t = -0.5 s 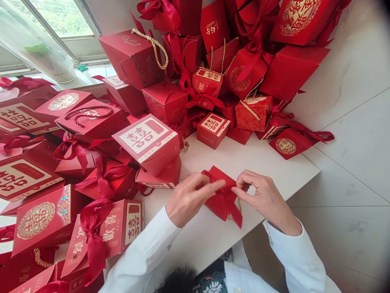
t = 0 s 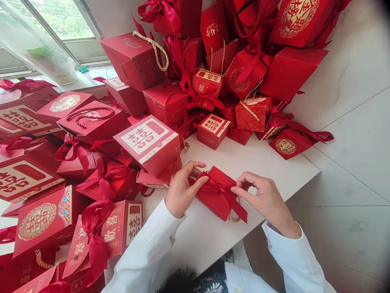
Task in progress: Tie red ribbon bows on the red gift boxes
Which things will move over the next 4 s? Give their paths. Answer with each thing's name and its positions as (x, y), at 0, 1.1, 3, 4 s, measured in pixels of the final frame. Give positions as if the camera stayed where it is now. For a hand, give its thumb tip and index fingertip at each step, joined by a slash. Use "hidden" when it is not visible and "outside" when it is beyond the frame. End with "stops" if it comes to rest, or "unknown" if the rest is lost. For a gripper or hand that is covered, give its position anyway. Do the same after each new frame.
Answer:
small red gift box with ribbon bow and gold cord: (218, 193) (218, 195) hidden outside
left hand: (208, 175)/(206, 168) (207, 221)/(208, 232) unknown
right hand: (234, 186)/(241, 195) (233, 207)/(242, 209) unknown

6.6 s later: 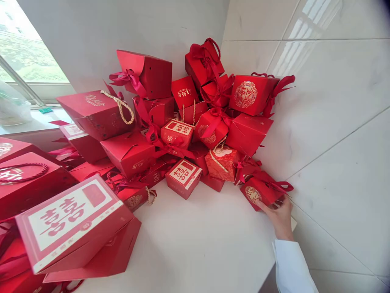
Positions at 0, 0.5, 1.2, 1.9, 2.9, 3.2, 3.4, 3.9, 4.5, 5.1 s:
small red gift box with gold emblem and ribbon bow: (259, 192) (228, 229) outside outside outside outside outside outside outside outside

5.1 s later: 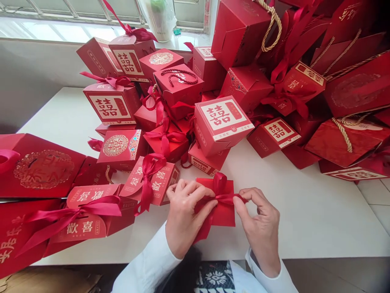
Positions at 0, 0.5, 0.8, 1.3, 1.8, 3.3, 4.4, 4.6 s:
left hand: (213, 198)/(214, 200) (206, 202)/(208, 191) (203, 195)/(207, 184) (200, 192)/(208, 189) (215, 197)/(214, 200) (201, 189)/(205, 181) (197, 186)/(202, 177) (193, 189)/(197, 177)
right hand: (238, 196)/(241, 206) (240, 203)/(250, 192) (217, 200)/(212, 196) (226, 197)/(224, 189) (238, 201)/(238, 205) (230, 206)/(217, 200) (228, 230)/(223, 233) (234, 215)/(234, 205)

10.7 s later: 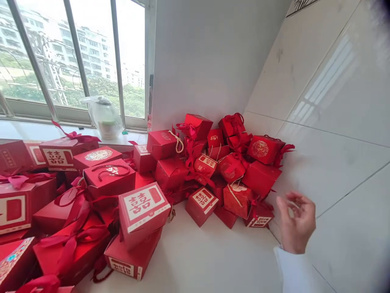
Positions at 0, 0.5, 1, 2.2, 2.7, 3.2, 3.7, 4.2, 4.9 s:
red gift box with gold emblem, ribbon and dark cord: (264, 150) (253, 188) (236, 249) outside outside outside outside outside outside

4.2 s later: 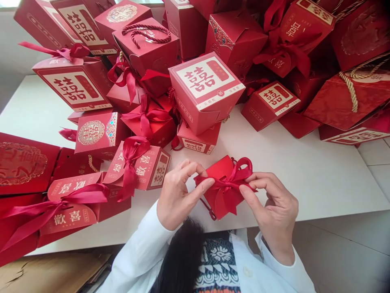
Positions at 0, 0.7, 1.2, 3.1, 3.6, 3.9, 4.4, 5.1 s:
red gift box with gold emblem, ribbon and dark cord: (224, 187) (221, 191) (215, 194) (221, 192) (210, 202) (215, 197) (216, 201) (215, 197)
left hand: (211, 177)/(206, 182) (206, 178)/(199, 185) (211, 193)/(209, 181) (217, 190)/(222, 192) (88, 224)/(124, 212) unknown
right hand: (243, 186)/(248, 193) (245, 194)/(248, 208) (241, 193)/(244, 206) (281, 174)/(286, 166) (231, 201)/(228, 181) (229, 195)/(227, 182) (229, 188)/(231, 194) (235, 184)/(238, 193)

